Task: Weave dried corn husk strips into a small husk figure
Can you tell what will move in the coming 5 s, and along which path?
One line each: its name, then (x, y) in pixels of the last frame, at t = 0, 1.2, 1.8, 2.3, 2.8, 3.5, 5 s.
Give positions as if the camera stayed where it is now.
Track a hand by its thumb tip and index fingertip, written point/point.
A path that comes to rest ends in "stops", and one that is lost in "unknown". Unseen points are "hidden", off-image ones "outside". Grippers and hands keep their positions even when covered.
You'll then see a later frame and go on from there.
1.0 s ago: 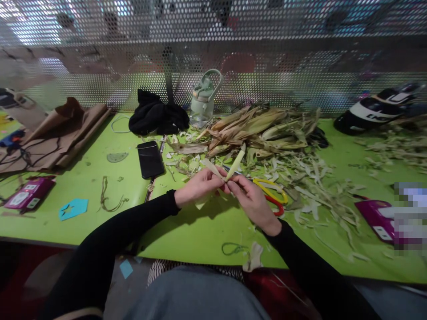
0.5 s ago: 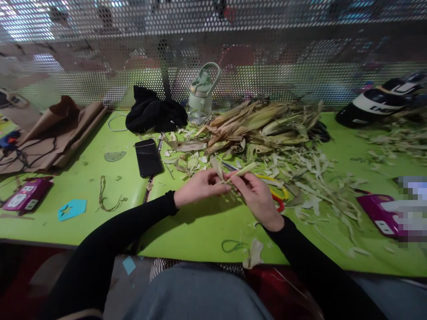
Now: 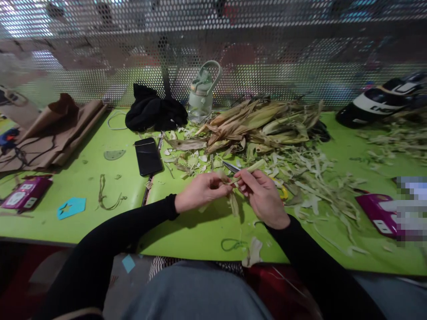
left hand: (232, 188)/(231, 189) (235, 188)/(235, 188) (229, 178)/(227, 176) (229, 187)/(229, 181) (231, 193)/(224, 182) (232, 189)/(226, 198) (233, 193)/(231, 193)
right hand: (240, 170)/(235, 177) (241, 172)/(232, 176) (227, 180)/(229, 183) (230, 177)/(229, 176) (226, 178)/(228, 185) (239, 172)/(239, 176) (233, 172)/(230, 179)

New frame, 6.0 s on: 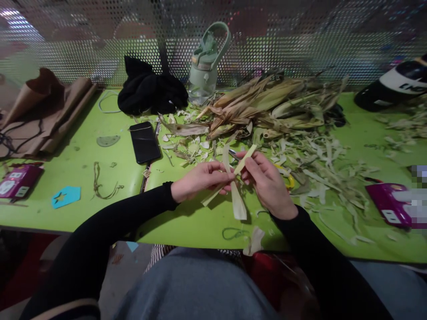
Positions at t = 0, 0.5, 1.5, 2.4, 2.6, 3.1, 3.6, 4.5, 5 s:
woven corn husk strips: (233, 176) (222, 160) (230, 167) (227, 173) (228, 171) (230, 166) (228, 172) (226, 169) (233, 170)
left hand: (235, 174)/(233, 175) (221, 157)/(223, 160) (234, 171)/(231, 166) (227, 181)/(229, 181) (231, 182)/(231, 182) (232, 170)/(225, 170) (230, 172)/(223, 172) (233, 175)/(230, 175) (231, 171)/(227, 182)
right hand: (244, 157)/(237, 155) (226, 177)/(218, 173) (235, 166)/(236, 166) (230, 173)/(228, 170) (230, 170)/(232, 169) (231, 168)/(234, 170) (226, 178)/(228, 171) (232, 171)/(227, 169) (241, 163)/(235, 154)

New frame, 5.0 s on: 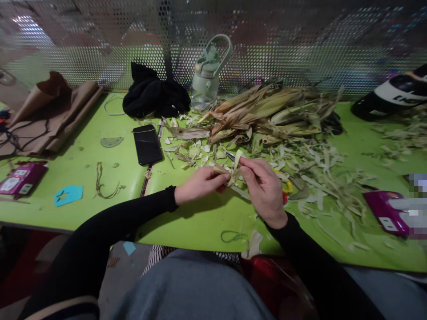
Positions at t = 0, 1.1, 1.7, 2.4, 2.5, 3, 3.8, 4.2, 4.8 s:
woven corn husk strips: (233, 173) (222, 173) (225, 176) (226, 174) (226, 176) (227, 178) (231, 178) (232, 176) (238, 178)
left hand: (231, 175)/(226, 186) (227, 174)/(229, 183) (227, 180)/(230, 176) (229, 178)/(232, 179) (228, 178)/(232, 178) (227, 183)/(230, 181) (229, 178)/(229, 179) (231, 183)/(228, 171) (232, 190)/(231, 176)
right hand: (241, 167)/(234, 158) (230, 180)/(222, 174) (229, 181)/(226, 181) (231, 178)/(229, 180) (232, 178)/(227, 178) (231, 179)/(229, 178) (238, 172)/(238, 173) (232, 172)/(227, 169) (240, 166)/(244, 175)

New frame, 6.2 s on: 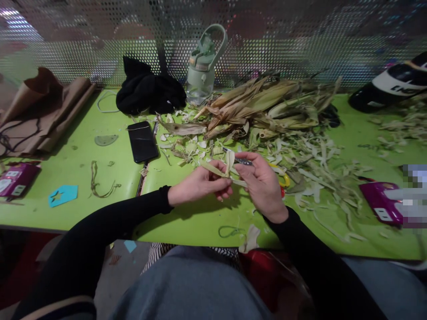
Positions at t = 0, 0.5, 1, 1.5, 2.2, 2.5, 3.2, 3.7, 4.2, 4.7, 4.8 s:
woven corn husk strips: (228, 175) (230, 180) (225, 181) (228, 192) (229, 192) (224, 177) (224, 171) (229, 170) (227, 171) (224, 163) (225, 163)
left hand: (235, 181)/(227, 177) (237, 183)/(233, 191) (229, 185)/(236, 192) (230, 190)/(236, 204) (234, 184)/(241, 201) (224, 167)/(234, 181) (225, 163)/(236, 166) (230, 162)/(238, 167) (225, 165)/(231, 170) (221, 159)/(225, 160) (223, 162)/(226, 164)
right hand: (235, 163)/(234, 159) (234, 165)/(234, 172) (228, 172)/(223, 169) (224, 179)/(223, 181) (223, 173)/(223, 177) (224, 171)/(225, 171) (226, 167)/(229, 174) (240, 162)/(239, 170) (232, 165)/(234, 174) (230, 162)/(235, 158) (228, 164)/(229, 164)

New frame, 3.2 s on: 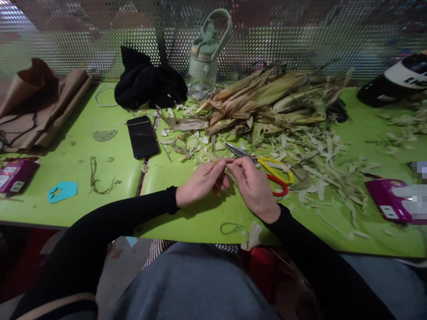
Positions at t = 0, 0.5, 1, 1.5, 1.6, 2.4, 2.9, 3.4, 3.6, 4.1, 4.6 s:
left hand: (228, 159)/(239, 163) (234, 158)/(242, 163) (228, 162)/(234, 166) (224, 156)/(228, 156) (226, 158)/(229, 160) (231, 166)/(228, 175) (231, 166)/(227, 171) (229, 164)/(223, 165) (229, 162)/(226, 165) (237, 165)/(228, 170) (231, 165)/(226, 169)
right hand: (229, 163)/(232, 170) (244, 158)/(242, 167) (235, 162)/(237, 170) (233, 159)/(238, 154) (231, 161)/(232, 160) (237, 160)/(234, 167) (238, 160)/(235, 164) (232, 162)/(230, 162) (233, 162)/(232, 164) stops

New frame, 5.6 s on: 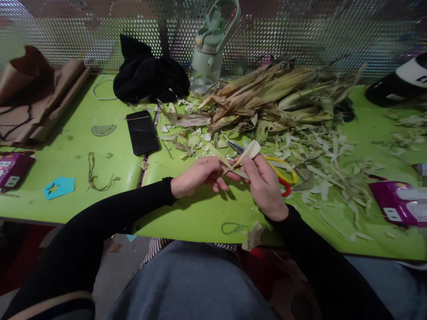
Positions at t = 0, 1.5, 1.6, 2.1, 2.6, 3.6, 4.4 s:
woven corn husk strips: (231, 167) (223, 153) (222, 152) (231, 153) (241, 159) (224, 158) (226, 154)
left hand: (226, 168)/(232, 171) (224, 154)/(224, 151) (224, 153)/(225, 150) (224, 159)/(232, 148) (235, 166)/(241, 155) (227, 156)/(221, 154) (226, 156)/(224, 153)
right hand: (243, 157)/(234, 161) (239, 167)/(231, 163) (228, 173)/(215, 169) (236, 163)/(231, 158) (244, 159)/(241, 158) (228, 175)/(216, 174) (229, 165)/(230, 164)

